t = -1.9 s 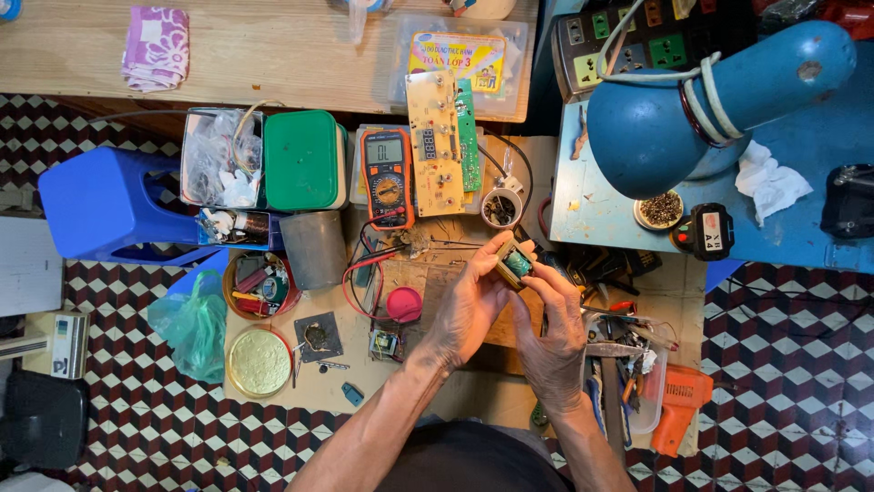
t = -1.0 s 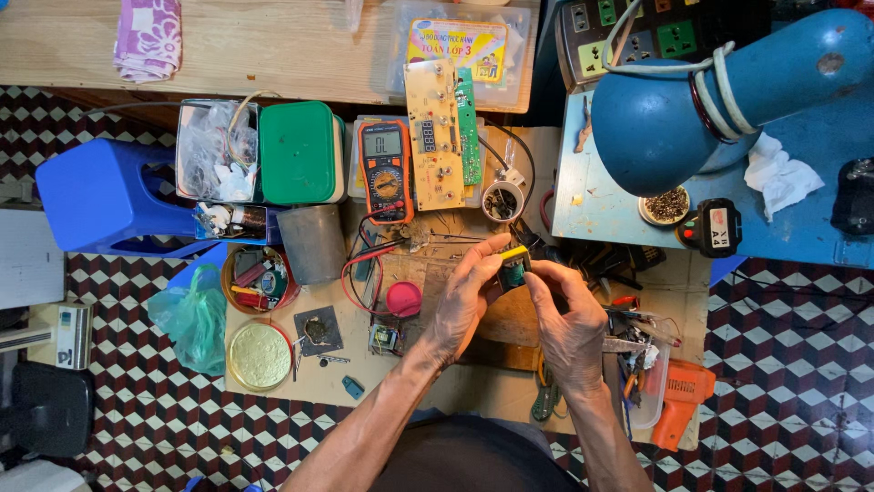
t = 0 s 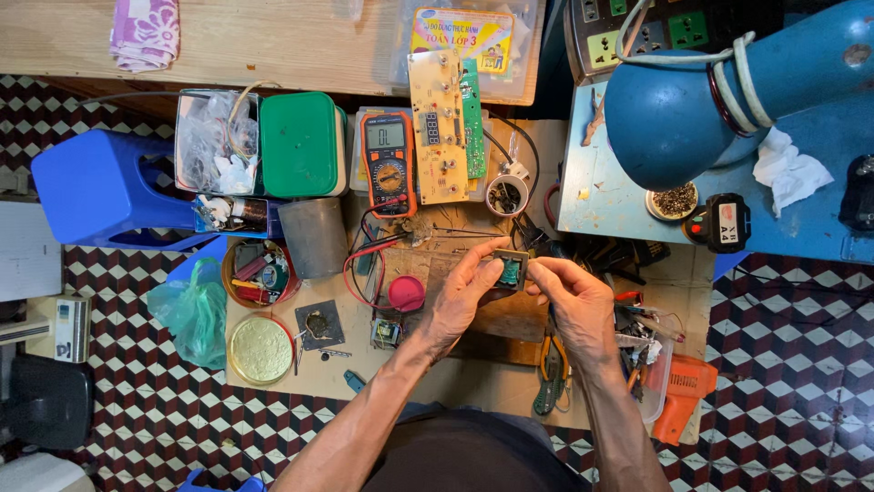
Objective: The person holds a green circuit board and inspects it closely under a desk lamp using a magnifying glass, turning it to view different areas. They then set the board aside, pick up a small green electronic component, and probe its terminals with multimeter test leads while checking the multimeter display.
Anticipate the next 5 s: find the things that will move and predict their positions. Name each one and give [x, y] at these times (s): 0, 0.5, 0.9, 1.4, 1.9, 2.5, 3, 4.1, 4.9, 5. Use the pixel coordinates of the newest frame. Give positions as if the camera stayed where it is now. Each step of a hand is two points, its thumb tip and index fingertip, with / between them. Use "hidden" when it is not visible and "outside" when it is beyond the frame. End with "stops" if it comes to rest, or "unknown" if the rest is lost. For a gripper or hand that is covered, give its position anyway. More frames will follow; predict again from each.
small green and yellow transformer: [511, 269] [509, 270] [488, 306] [490, 305] [485, 312] stops
black multimeter test probe: [382, 238] [382, 238] [382, 238] [382, 238] [382, 238] [382, 238] [382, 238] [508, 289] [657, 392] [592, 373]
red multimeter test probe: [373, 249] [373, 249] [373, 249] [373, 249] [373, 249] [373, 249] [373, 249] [526, 321] [675, 454] [618, 417]
left hand: [495, 267]/[506, 245] [496, 282]/[503, 249] [486, 316]/[490, 286] [493, 309]/[485, 288] [469, 326]/[469, 303] [375, 318]/[377, 305] [412, 336]/[407, 304] [452, 440]/[452, 422] [439, 396]/[448, 359] [454, 407]/[467, 378]
right hand: [537, 269]/[529, 261] [532, 280]/[530, 267] [508, 306]/[507, 298] [565, 323]/[565, 310] [540, 334]/[539, 321] [520, 382]/[541, 346] [505, 385]/[529, 351] [515, 374]/[470, 340] [633, 427]/[612, 432] [574, 418]/[558, 410]

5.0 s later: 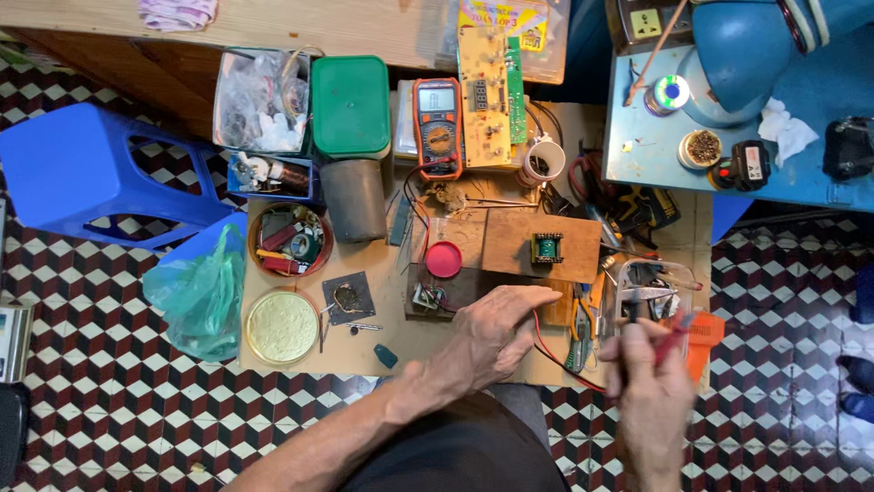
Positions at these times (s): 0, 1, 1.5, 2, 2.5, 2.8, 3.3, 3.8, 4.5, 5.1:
black multimeter test probe: [634, 312] [468, 270] [480, 272] [501, 273] [500, 276] [499, 276] [475, 276] stops
red multimeter test probe: [669, 340] [577, 283] [546, 272] [554, 271] [553, 273] [552, 274] [542, 279] [536, 283] stops
left hand: [534, 330]/[554, 293] [498, 258]/[506, 254] [524, 268]/[516, 256] [532, 269]/[525, 259] [529, 270]/[522, 259] [528, 270]/[522, 259] [512, 270]/[506, 260] [515, 269]/[509, 258] [522, 270]/[518, 260] [523, 277]/[521, 266]
right hand: [638, 337]/[619, 336] [582, 284]/[577, 267] [556, 273]/[549, 255] [561, 274]/[555, 253] [560, 278]/[552, 257] [559, 278]/[551, 258] [550, 277]/[551, 253] [538, 280]/[543, 253] stops

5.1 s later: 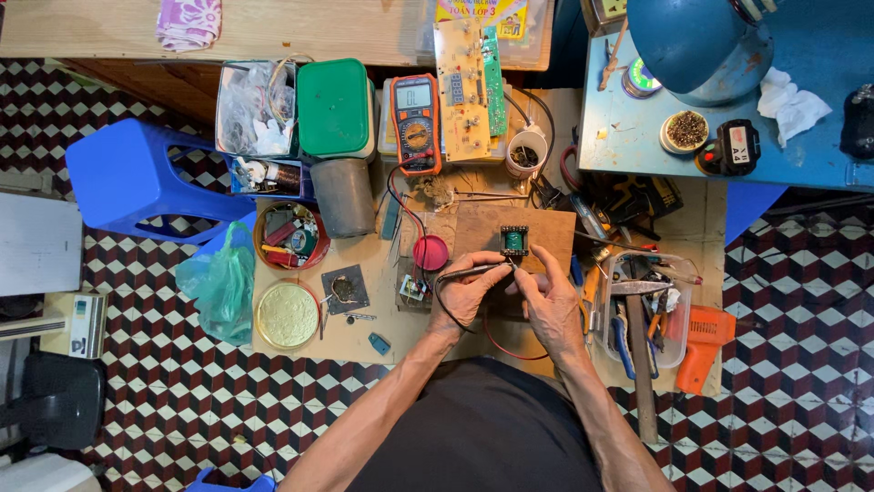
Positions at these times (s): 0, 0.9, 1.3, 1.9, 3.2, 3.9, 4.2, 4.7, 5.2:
small green and yellow transformer: [513, 241] [514, 240] [536, 229] stops
black multimeter test probe: [471, 269] [473, 260] [492, 254] [487, 266] [493, 274] [492, 278] [439, 233] [398, 198] [385, 275]
red multimeter test probe: [530, 280] [542, 262] [561, 261] [543, 276] [540, 278] [549, 281] [568, 290] [460, 164] [435, 142]
left hand: [501, 271]/[501, 260] [500, 253]/[494, 243] [520, 246]/[517, 238] [512, 261]/[511, 247] [517, 264]/[514, 253] [522, 264]/[519, 253] [451, 210]/[454, 203] [405, 177]/[402, 178] [394, 250]/[391, 248]
right hand: [519, 273]/[533, 246] [533, 248]/[528, 248] [556, 245]/[547, 247] [539, 270]/[546, 250] [533, 276]/[545, 251] [538, 279]/[550, 253] [552, 282]/[567, 258] [440, 161]/[450, 158] [421, 136]/[433, 130]

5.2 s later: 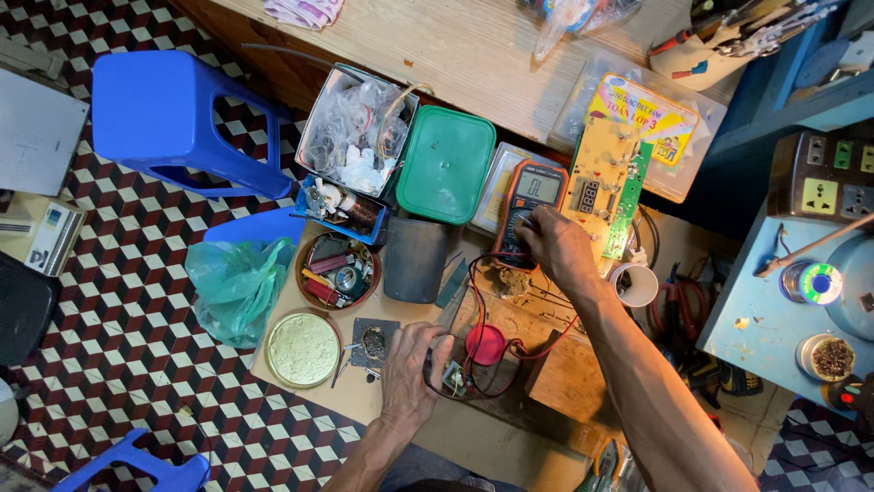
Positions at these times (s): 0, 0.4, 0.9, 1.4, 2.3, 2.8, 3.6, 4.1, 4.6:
black multimeter test probe: [429, 362] [447, 375] [491, 387] [540, 398] [540, 401] [542, 403] [550, 413] stops
red multimeter test probe: [526, 232] [528, 232] [589, 433] [605, 418] [595, 412] stops
left hand: [449, 340]/[441, 330] [466, 354]/[459, 342] [527, 367]/[527, 333] [573, 399]/[571, 371] [573, 397]/[575, 381] [580, 403]/[579, 381] stops
right hand: [513, 221]/[528, 218] [511, 215]/[528, 213] [589, 428]/[581, 404] [601, 412]/[616, 385] [588, 402]/[600, 377] [591, 403]/[602, 380] [589, 401]/[601, 380] [588, 399]/[602, 377] [590, 397]/[605, 373]

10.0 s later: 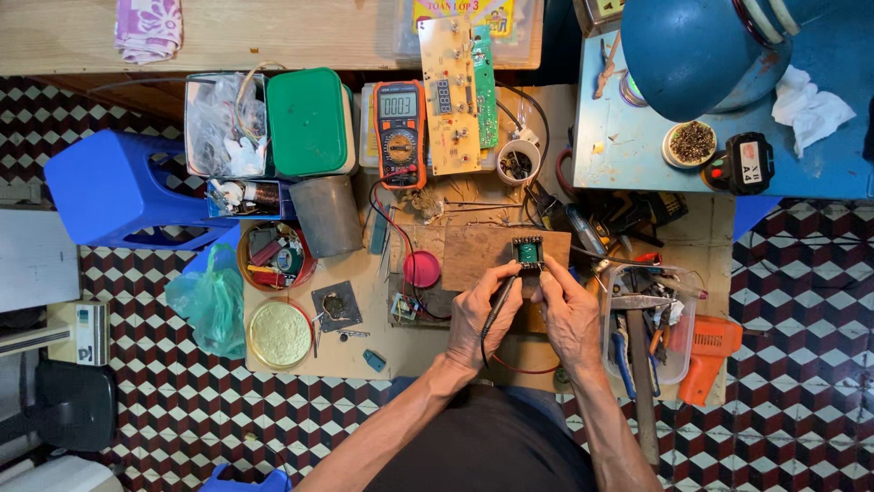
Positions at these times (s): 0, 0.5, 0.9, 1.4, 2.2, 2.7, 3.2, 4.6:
small green and yellow transformer: [527, 253] [527, 253] [525, 253] [527, 241] [508, 251] stops
black multimeter test probe: [497, 303] [487, 292] [474, 282] [481, 270] [474, 292] [472, 291] [462, 293] [465, 296]
red multimeter test probe: [550, 284] [555, 282] [557, 260] [577, 263] [547, 281] [533, 281] stops
left hand: [519, 285]/[514, 265] [507, 271]/[503, 256] [496, 260]/[491, 247] [499, 248]/[493, 231] [496, 276]/[490, 260] stops
right hand: [545, 276]/[541, 255] [553, 279]/[545, 264] [544, 248]/[549, 234] [560, 252]/[562, 243] [542, 278]/[540, 261] [524, 277]/[523, 261] [515, 278]/[523, 259] [517, 272]/[524, 258]

